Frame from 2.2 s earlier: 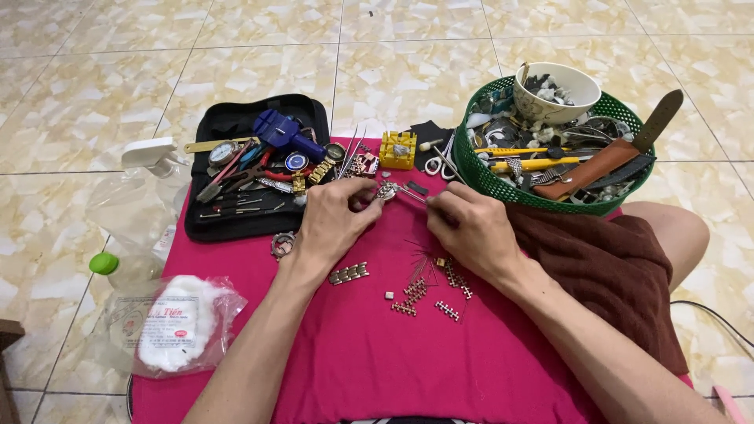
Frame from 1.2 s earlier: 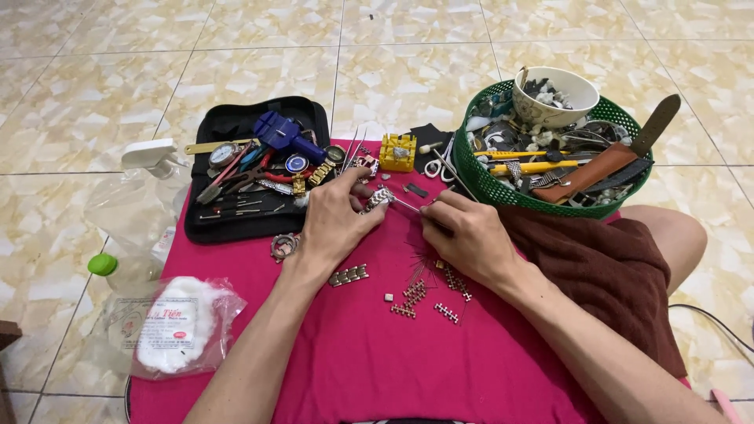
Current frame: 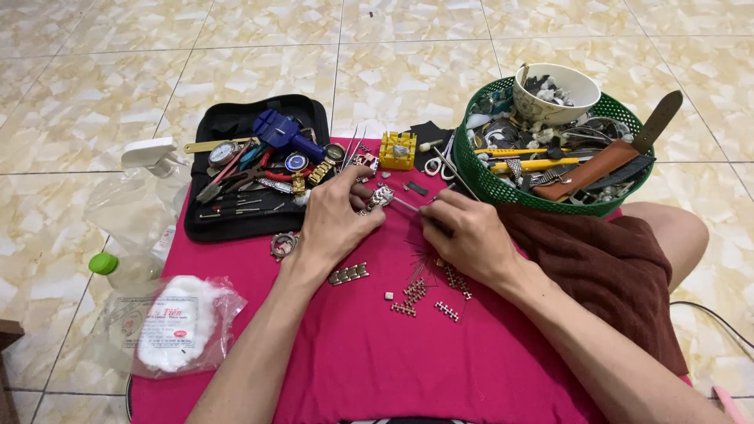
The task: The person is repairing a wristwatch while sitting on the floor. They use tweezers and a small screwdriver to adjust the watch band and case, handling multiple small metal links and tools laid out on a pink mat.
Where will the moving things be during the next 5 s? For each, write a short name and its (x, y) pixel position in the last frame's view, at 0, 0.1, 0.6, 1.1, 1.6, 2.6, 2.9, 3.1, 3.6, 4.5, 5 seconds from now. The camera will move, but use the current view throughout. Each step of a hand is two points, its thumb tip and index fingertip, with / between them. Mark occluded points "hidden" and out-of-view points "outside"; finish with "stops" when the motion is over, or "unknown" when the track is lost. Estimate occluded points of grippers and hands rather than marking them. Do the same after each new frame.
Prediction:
right hand: (421, 222)/(424, 218) (418, 228)/(420, 226) (417, 224)/(423, 225) (418, 222)/(424, 224) (421, 217)/(426, 218) (419, 209)/(424, 207) (416, 216)/(416, 213) (414, 219)/(417, 216) (417, 215)/(418, 213) (415, 214)/(418, 211) (411, 216)/(406, 211)

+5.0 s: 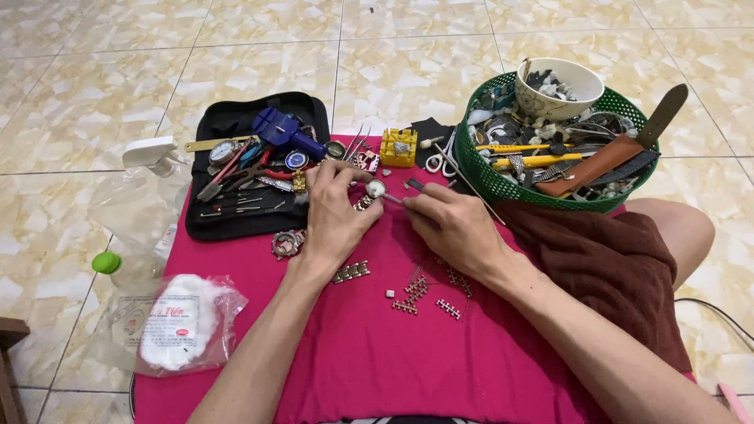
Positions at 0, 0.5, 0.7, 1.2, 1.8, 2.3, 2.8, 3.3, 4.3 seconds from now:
right hand: (412, 214)/(406, 209) (414, 205)/(410, 204) (416, 212)/(413, 208) (416, 213)/(421, 211) (413, 211)/(416, 208) (417, 210)/(417, 209) (422, 201)/(416, 201) (419, 202)/(416, 202) (412, 210)/(417, 209)

